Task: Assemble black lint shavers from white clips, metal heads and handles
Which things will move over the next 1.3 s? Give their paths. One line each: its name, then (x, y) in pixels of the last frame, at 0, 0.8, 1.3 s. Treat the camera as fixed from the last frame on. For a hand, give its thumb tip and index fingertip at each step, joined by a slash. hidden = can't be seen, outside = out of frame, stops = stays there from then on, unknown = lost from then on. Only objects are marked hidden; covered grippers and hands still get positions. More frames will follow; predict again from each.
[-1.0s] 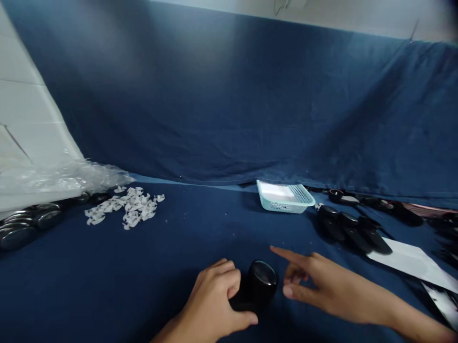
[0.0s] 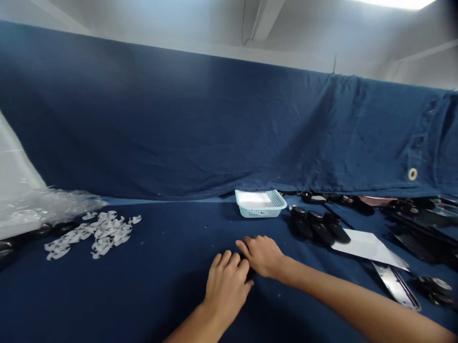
left hand: (249, 285)/(246, 274) (253, 293)/(245, 284) (231, 237)/(258, 266)
right hand: (240, 245)/(243, 246) (252, 256)/(256, 256) (261, 265)/(250, 243)

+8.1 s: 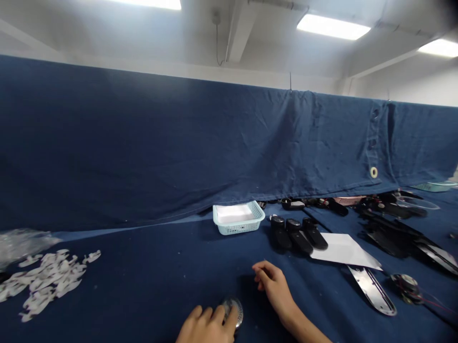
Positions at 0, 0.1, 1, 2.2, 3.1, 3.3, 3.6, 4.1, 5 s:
black lint shaver with metal head: hidden (229, 306) (213, 306) (237, 317) (248, 296) (244, 283) (222, 280) (234, 301) (218, 275)
right hand: (255, 266)/(252, 270) (255, 266)/(252, 270) (254, 264)/(254, 269) (258, 261)/(256, 268) (270, 252)/(258, 248) (275, 250)/(268, 250) (273, 253)/(270, 255) (270, 252)/(268, 257) (267, 253)/(264, 259)

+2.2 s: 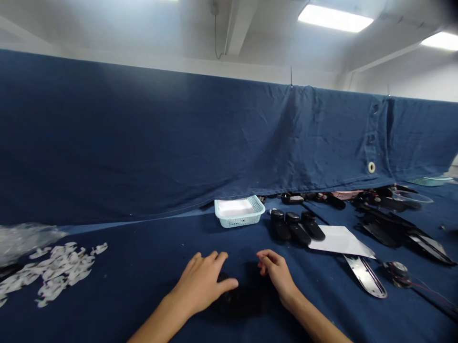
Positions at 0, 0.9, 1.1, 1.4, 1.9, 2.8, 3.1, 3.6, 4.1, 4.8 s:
black lint shaver with metal head: (240, 299) (249, 281) (245, 270) (225, 267) (237, 286) (221, 263) (217, 270) (220, 272) (204, 288) (221, 289)
left hand: (235, 283)/(230, 257) (239, 282)/(250, 262) (235, 278)/(243, 261) (226, 303)/(233, 267) (245, 270)/(251, 247) (225, 265)/(231, 242) (214, 263)/(228, 256) (229, 263)/(240, 264) (199, 311)/(215, 309) (225, 300)/(228, 293)
right hand: (258, 250)/(257, 257) (270, 242)/(258, 238) (275, 241)/(268, 241) (273, 243)/(270, 245) (270, 242)/(267, 247) (267, 243)/(264, 249) (266, 244)/(264, 250) (266, 243)/(264, 250) (263, 247)/(262, 252) (268, 243)/(265, 250)

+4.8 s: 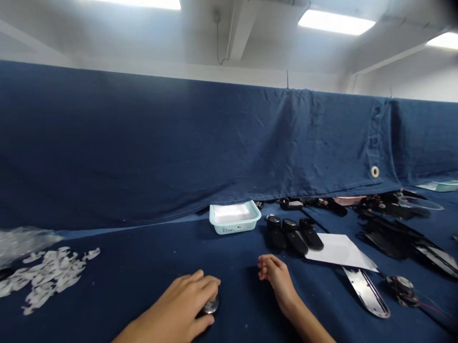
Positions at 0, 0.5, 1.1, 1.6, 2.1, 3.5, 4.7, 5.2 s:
black lint shaver with metal head: (206, 305) (208, 303) (227, 293) (229, 300) (209, 275) (220, 246) (200, 302) (197, 302)
left hand: (209, 317)/(213, 310) (203, 280)/(212, 276) (218, 302)/(243, 291) (225, 283)/(238, 285) (205, 309)/(220, 290) (210, 250)/(212, 240) (200, 321)/(195, 298) (193, 314)/(190, 299)
right hand: (262, 253)/(259, 260) (261, 252)/(259, 260) (258, 254)/(257, 263) (258, 254)/(256, 263) (256, 259)/(255, 267) (253, 258)/(252, 265) unknown

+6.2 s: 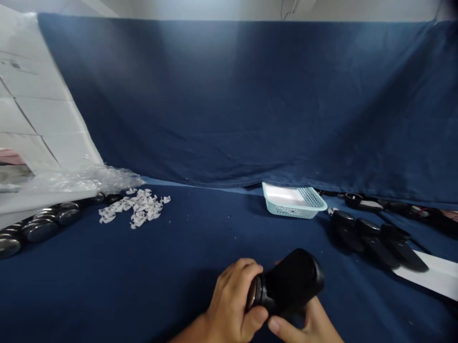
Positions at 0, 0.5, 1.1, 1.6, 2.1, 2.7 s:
black lint shaver with metal head: (285, 285) (299, 304) (290, 302) (284, 282) (280, 278) (265, 292)
left hand: (265, 316)/(263, 271) (264, 311)/(270, 280) (255, 287)/(264, 275) (256, 283)/(266, 278) (255, 260)/(258, 252) (276, 315)/(254, 248)
right hand: (271, 322)/(272, 273) (275, 340)/(286, 284) (269, 329)/(282, 277) (276, 310)/(274, 273) (277, 299)/(283, 261) (280, 307)/(279, 255)

